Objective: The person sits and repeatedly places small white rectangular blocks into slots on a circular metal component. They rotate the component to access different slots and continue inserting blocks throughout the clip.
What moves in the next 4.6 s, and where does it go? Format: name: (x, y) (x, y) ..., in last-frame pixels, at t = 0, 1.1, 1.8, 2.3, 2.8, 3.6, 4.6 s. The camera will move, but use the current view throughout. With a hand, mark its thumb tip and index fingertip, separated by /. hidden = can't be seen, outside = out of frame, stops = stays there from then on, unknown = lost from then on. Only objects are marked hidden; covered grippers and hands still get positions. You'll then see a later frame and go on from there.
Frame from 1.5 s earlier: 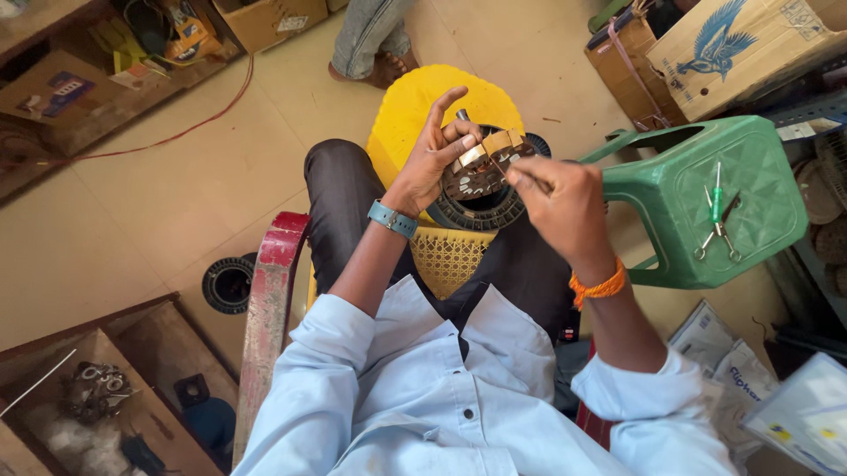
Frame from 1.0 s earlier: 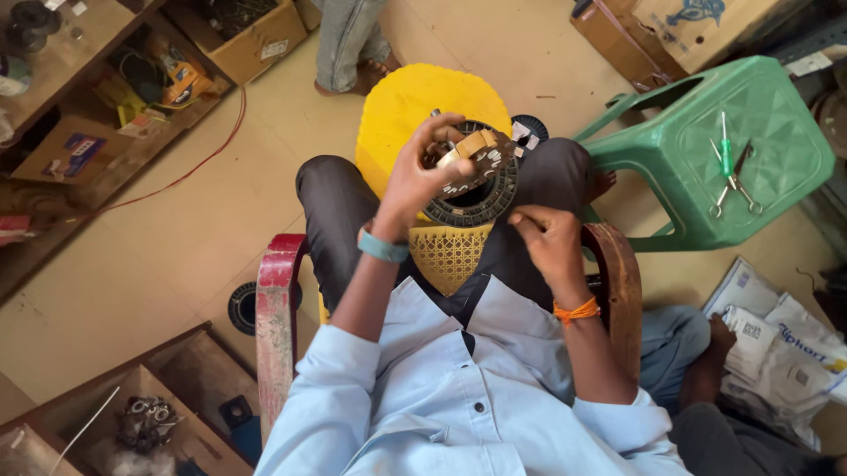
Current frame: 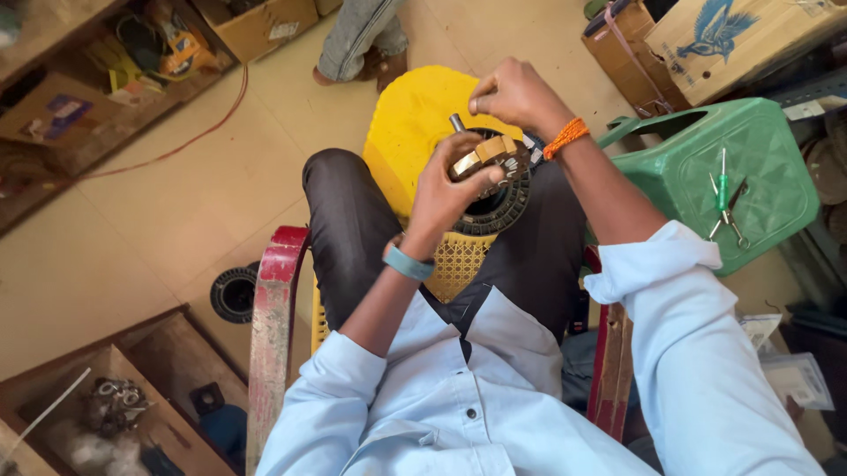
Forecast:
thin copper wire: (471, 114) (524, 210) (510, 80) (466, 105) (486, 144) (554, 199) (480, 118)
left hand: (495, 167)/(474, 140) (464, 140)/(469, 127) (489, 166)/(476, 149) (457, 130)/(451, 102) (471, 143)/(448, 91) (492, 173)/(475, 152) (465, 130)/(460, 108)
right hand: (475, 107)/(476, 99) (529, 211)/(531, 216) (520, 72)/(522, 65) (470, 97)/(468, 90) (495, 142)/(499, 133) (563, 200)/(559, 194) (485, 113)/(485, 106)

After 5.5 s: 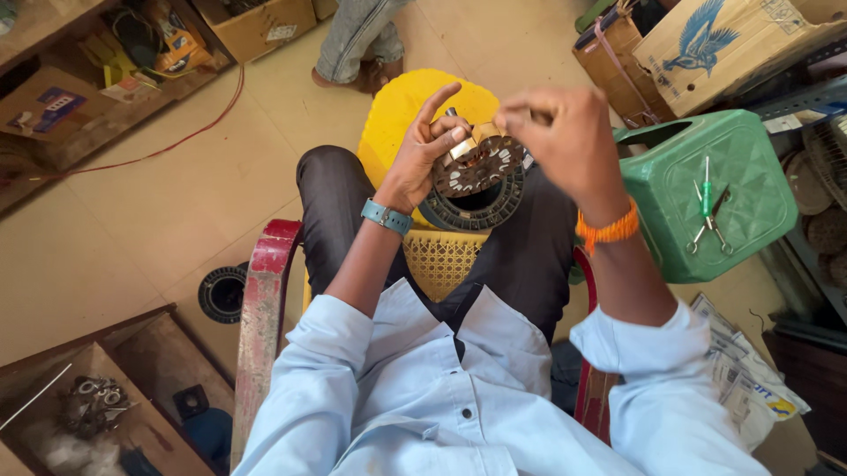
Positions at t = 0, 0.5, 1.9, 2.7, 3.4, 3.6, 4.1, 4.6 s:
thin copper wire: (495, 124) (473, 254) hidden (497, 204) (495, 227) (526, 202) (531, 112) (483, 125)
left hand: (462, 133)/(459, 90) (453, 137)/(460, 111) (465, 164)/(458, 144) (459, 156)/(456, 137) (464, 163)/(451, 141) (480, 172)/(471, 155) (489, 173)/(478, 158) (455, 125)/(471, 111)
right hand: (506, 120)/(509, 115) (478, 257)/(478, 253) (701, 321)/(663, 208) (503, 205)/(498, 208) (500, 228)/(495, 224) (538, 205)/(529, 212) (546, 107)/(546, 107) (488, 116)/(488, 112)

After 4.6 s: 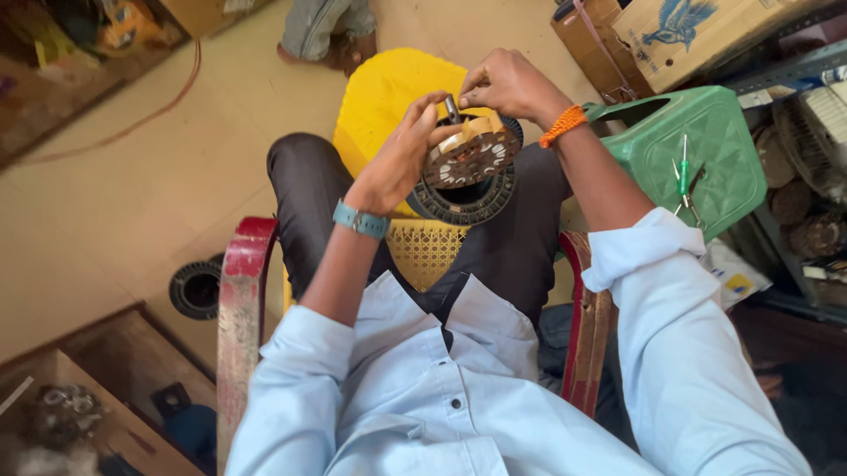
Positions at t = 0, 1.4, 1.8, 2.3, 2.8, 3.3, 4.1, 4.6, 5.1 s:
thin copper wire: (459, 107) (465, 209) (512, 211) (503, 108) (465, 113) (471, 82) (472, 245) (567, 151) (536, 151)
left hand: (431, 111)/(447, 94) (448, 118)/(455, 95) (477, 180)/(459, 143) (466, 157)/(450, 135) (432, 107)/(438, 101) (452, 104)/(429, 63) (444, 130)/(449, 98) (466, 155)/(444, 132) (476, 158)/(458, 140)
right hand: (464, 98)/(464, 93) (472, 212)/(477, 217) (520, 211)/(524, 211) (510, 104)/(514, 94) (470, 112)/(469, 101) (477, 75)/(484, 63) (485, 250)/(482, 244) (578, 152)/(574, 150) unknown

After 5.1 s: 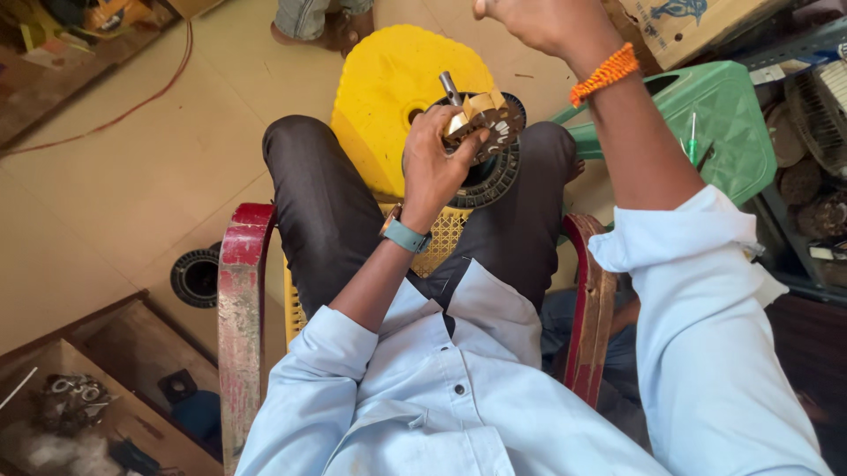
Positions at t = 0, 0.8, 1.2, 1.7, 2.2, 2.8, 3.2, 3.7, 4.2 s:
thin copper wire: (547, 126) (489, 126) (486, 191) (538, 179) (484, 65) (475, 60) (507, 163) (494, 178) (482, 194)
left hand: (483, 135)/(464, 116) (458, 107)/(446, 64) (459, 113)/(460, 98) (490, 154)/(475, 125) (484, 134)/(464, 117) (456, 106)/(439, 77) (456, 113)/(445, 82) (445, 107)/(443, 91) (448, 113)/(447, 101)

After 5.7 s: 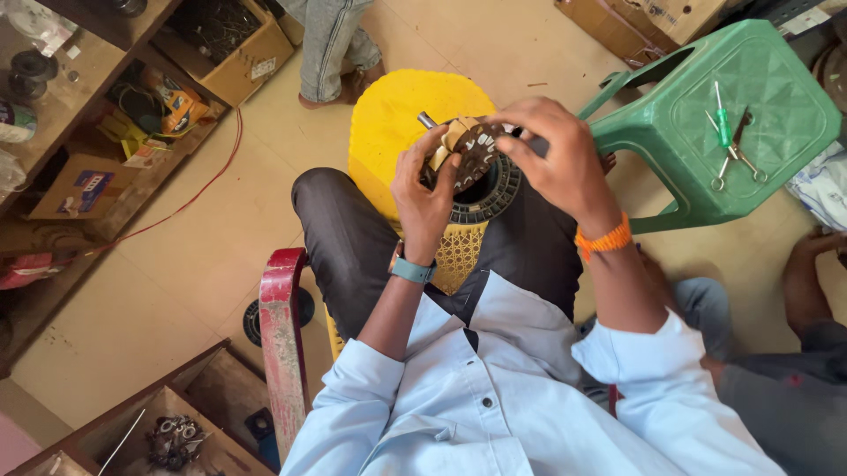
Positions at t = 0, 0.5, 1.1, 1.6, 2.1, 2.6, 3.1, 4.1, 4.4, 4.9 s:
left hand: (456, 158)/(439, 128) (464, 164)/(412, 122) (450, 156)/(445, 155) (449, 173)/(437, 148) (448, 184)/(429, 160) (448, 183)/(428, 159) (441, 183)/(421, 156) (425, 180)/(411, 154) (424, 180)/(408, 154) (435, 183)/(414, 158)
right hand: (504, 142)/(497, 122) (481, 121)/(480, 121) (484, 119)/(477, 120) (486, 122)/(480, 119) (487, 122)/(478, 118) (488, 121)/(481, 116) (513, 116)/(506, 139) (511, 118)/(501, 145) (508, 115)/(501, 138) (500, 101)/(506, 130)

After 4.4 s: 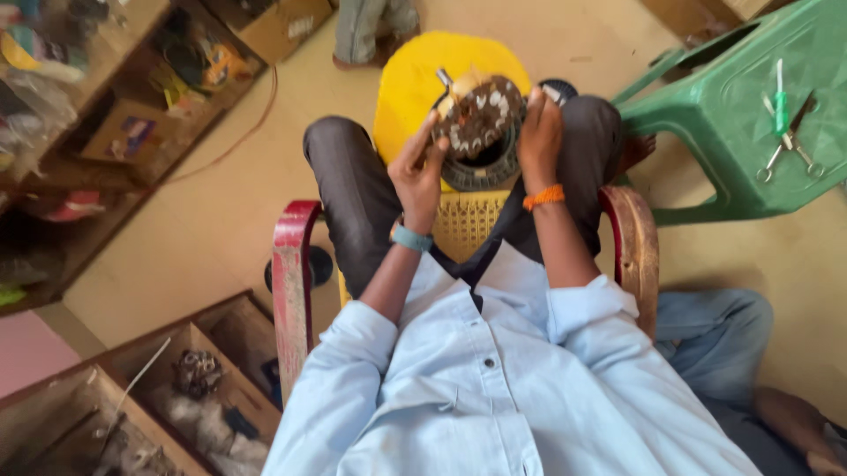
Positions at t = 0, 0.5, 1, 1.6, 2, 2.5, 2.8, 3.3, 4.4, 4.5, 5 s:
round slotted metal stator with shaft: (479, 115) (482, 106) (483, 113) (474, 108) (473, 128) (474, 124) (467, 130) (467, 125) (472, 116) stops
yellow plastic stool: (451, 108) (451, 108) (451, 108) (440, 101) (445, 126) stops
thin copper wire: hidden hidden hidden hidden hidden hidden hidden (519, 177) (543, 110) (540, 108) (463, 73)
left hand: (445, 143)/(430, 115) (455, 146)/(436, 118) (445, 141)/(435, 117) (444, 141)/(437, 119) (439, 151)/(434, 131) (437, 148)/(431, 127) (434, 159)/(425, 134) (464, 141)/(429, 98) (475, 114)/(470, 90) (477, 117)/(470, 93) (485, 126)/(471, 99)
right hand: (539, 81)/(530, 107) (532, 66)/(537, 99) (551, 79)/(530, 89) (444, 63)/(439, 22) (452, 94)/(441, 51) (549, 100)/(536, 96) (489, 161)/(490, 147) (526, 174)/(524, 182) (554, 107)/(552, 107) (552, 102)/(550, 103) (468, 67)/(471, 58)

